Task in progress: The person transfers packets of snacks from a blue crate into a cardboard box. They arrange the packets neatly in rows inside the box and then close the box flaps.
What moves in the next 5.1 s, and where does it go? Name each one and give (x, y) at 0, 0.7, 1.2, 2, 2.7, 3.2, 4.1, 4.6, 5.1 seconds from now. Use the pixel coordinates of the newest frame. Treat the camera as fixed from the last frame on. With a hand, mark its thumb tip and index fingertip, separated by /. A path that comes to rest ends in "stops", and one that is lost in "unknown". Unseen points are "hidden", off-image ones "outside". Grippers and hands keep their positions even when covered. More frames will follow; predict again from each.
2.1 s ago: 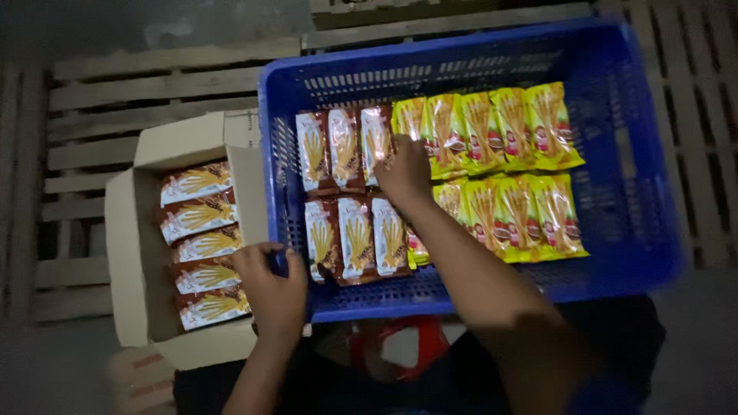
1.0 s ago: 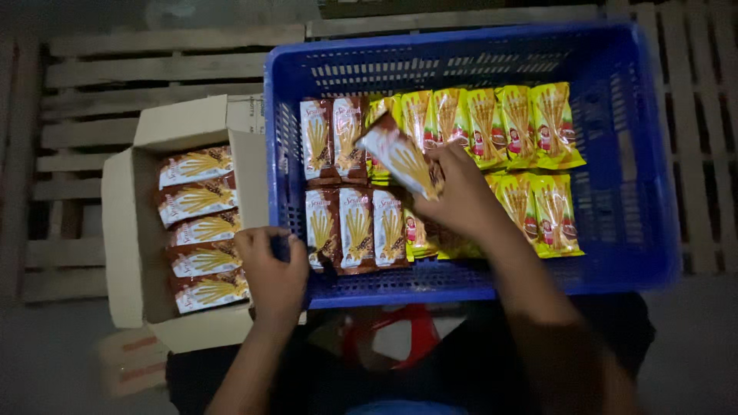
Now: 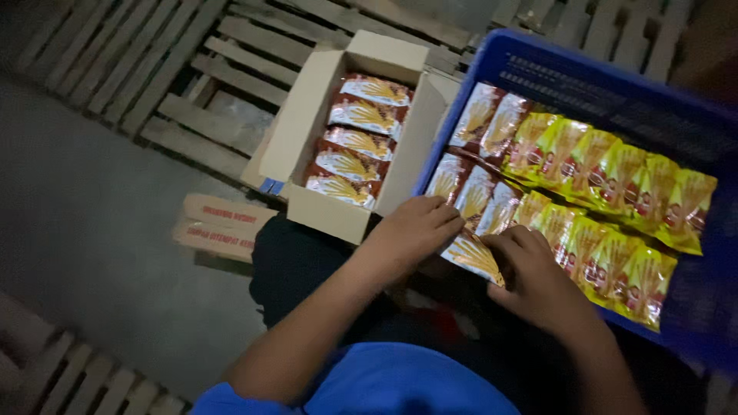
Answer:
brown and white snack packet: (470, 254) (354, 148) (372, 139) (372, 142) (361, 136) stops
left hand: (440, 233)/(467, 220) (320, 150)/(320, 147) (340, 137)/(345, 134) (397, 145)/(349, 109) (383, 131)/(366, 109) (455, 173)/(460, 165) (462, 170)/(463, 173) stops
right hand: (483, 288)/(483, 243) (522, 261)/(524, 233) (525, 253)/(522, 239) (526, 253)/(521, 240) (526, 252)/(523, 244) (524, 251)/(527, 246) (480, 238)/(512, 220) (495, 236)/(515, 212) (495, 229)/(527, 215)

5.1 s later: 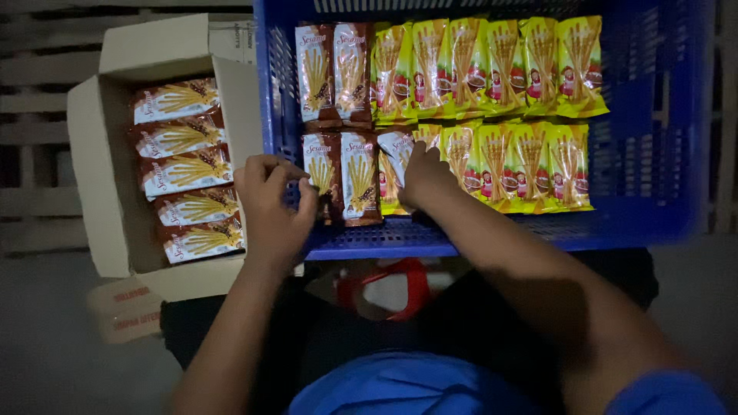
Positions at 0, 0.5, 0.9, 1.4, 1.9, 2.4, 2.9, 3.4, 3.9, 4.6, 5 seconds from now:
brown and white snack packet: (399, 161) (438, 154) (433, 199) (361, 277) (296, 307) (177, 231) (205, 212) (204, 205) (207, 203) (192, 207) (192, 207)
left hand: (303, 179)/(302, 182) (302, 182)/(299, 185) (334, 212)/(336, 201) (347, 305)/(339, 267) (267, 328)/(275, 287) (159, 255)/(137, 227) (169, 231)/(163, 200) (241, 199)/(155, 198) (241, 197)/(159, 197) (224, 206)/(224, 189) (271, 168)/(269, 164)
right hand: (396, 192)/(421, 159) (450, 181)/(473, 149) (471, 231)/(474, 191) (404, 289)/(376, 253) (347, 315)/(316, 279) (440, 224)/(432, 202) (432, 217)/(422, 204) (436, 217)/(426, 205) (437, 215)/(426, 204) (436, 222)/(425, 210) (428, 206)/(431, 193)

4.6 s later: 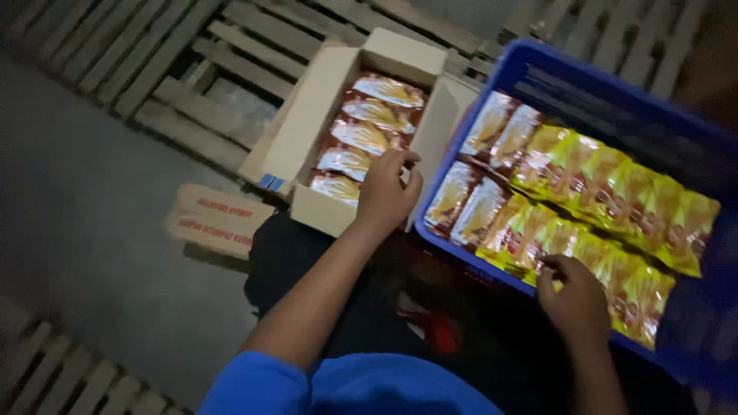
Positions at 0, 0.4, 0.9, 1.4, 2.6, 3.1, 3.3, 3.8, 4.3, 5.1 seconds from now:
brown and white snack packet: (480, 212) (480, 212) (481, 215) (474, 218) (517, 267) (451, 267) (445, 266) (350, 179) (362, 188) (358, 190)
left hand: (414, 171)/(419, 160) (450, 166)/(445, 164) (458, 162)/(447, 167) (458, 161)/(448, 167) (477, 211)/(491, 188) (420, 284)/(444, 245) (414, 280)/(434, 246) (329, 187)/(325, 173) (333, 198)/(350, 160) (388, 203)/(323, 157)
right hand: (548, 274)/(540, 261) (544, 260)/(545, 253) (479, 209)/(508, 207) (468, 238)/(501, 210) (543, 306)/(555, 266) (470, 300)/(465, 259) (459, 298)/(455, 254) (537, 271)/(541, 244) (533, 259)/(534, 243) (532, 259)/(531, 249)

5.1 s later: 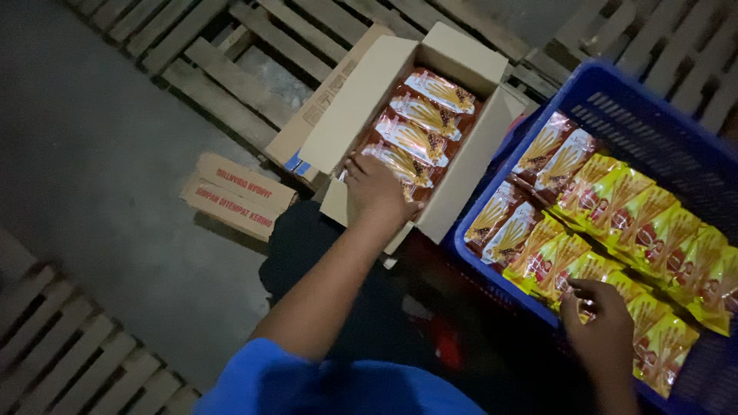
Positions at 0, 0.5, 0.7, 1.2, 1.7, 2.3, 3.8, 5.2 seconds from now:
brown and white snack packet: (511, 234) (511, 234) (511, 234) (511, 234) (511, 234) (511, 234) (520, 213) (559, 303)
left hand: (423, 211)/(364, 153) (426, 197)/(379, 142) (423, 204)/(384, 146) (424, 203)/(412, 150) (450, 176)/(429, 145) (481, 188)/(480, 190) (485, 186)/(493, 193) (518, 294)/(541, 273)
right hand: (569, 295)/(569, 283) (568, 296)/(566, 285) (566, 294)/(566, 285) (567, 292)/(563, 286) (571, 292)/(566, 289) (575, 292)/(574, 287) (506, 238)/(549, 222) (584, 352)/(602, 325)

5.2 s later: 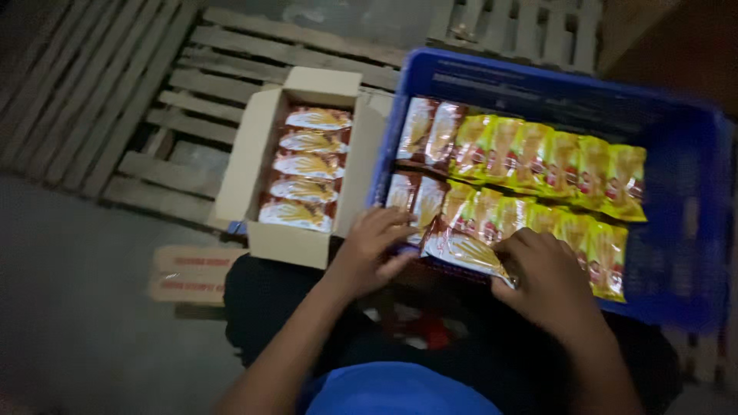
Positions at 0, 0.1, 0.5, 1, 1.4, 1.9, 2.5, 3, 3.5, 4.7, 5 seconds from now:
brown and white snack packet: (467, 251) (447, 256) (408, 263) (318, 143) (332, 108) (330, 117) (326, 118) (324, 118) stops
left hand: (414, 256)/(418, 231) (411, 279)/(421, 238) (374, 282)/(391, 245) (288, 168)/(287, 143) (299, 120)/(310, 101) (331, 107)/(292, 95) (352, 118)/(295, 107) (348, 120)/(297, 110) (350, 120)/(299, 108) (369, 188)/(373, 182) (372, 188)/(375, 181)
right hand: (492, 284)/(499, 255) (476, 287)/(476, 255) (429, 289)/(418, 255) (446, 245)/(450, 229) (447, 238)/(450, 231) (453, 240)/(451, 232) (453, 240)/(454, 236) (456, 239)/(454, 237) (456, 239)/(454, 236) (461, 230)/(463, 227) (428, 232)/(442, 228)

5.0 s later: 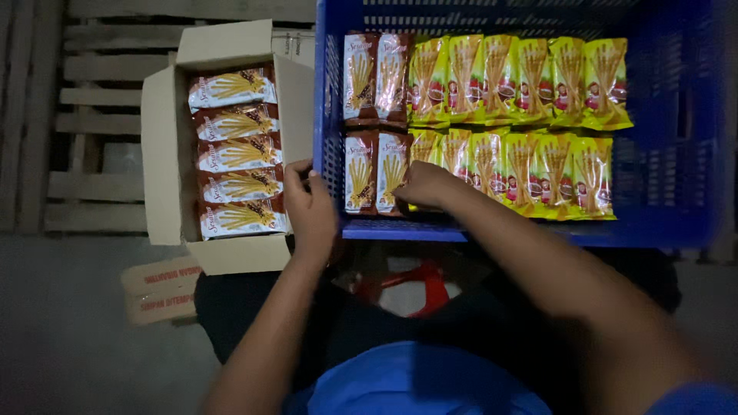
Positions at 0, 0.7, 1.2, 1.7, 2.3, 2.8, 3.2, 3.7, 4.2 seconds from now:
brown and white snack packet: (393, 173) (404, 160) (427, 162) (437, 208) (380, 256) (238, 166) (236, 128) (233, 130) (242, 124)
left hand: (310, 175)/(313, 165) (310, 173)/(313, 165) (312, 174)/(313, 164) (366, 213)/(323, 168) (357, 290)/(353, 250) (215, 202)/(197, 167) (242, 149)/(204, 134) (242, 125)/(177, 119) (275, 126)/(200, 116)
right hand: (393, 200)/(408, 189) (405, 196)/(431, 159) (439, 196)/(455, 160) (488, 250)/(470, 196) (424, 278)/(393, 240) (427, 224)/(415, 196) (429, 221)/(412, 202) (432, 223)/(415, 200) (432, 220)/(420, 205)

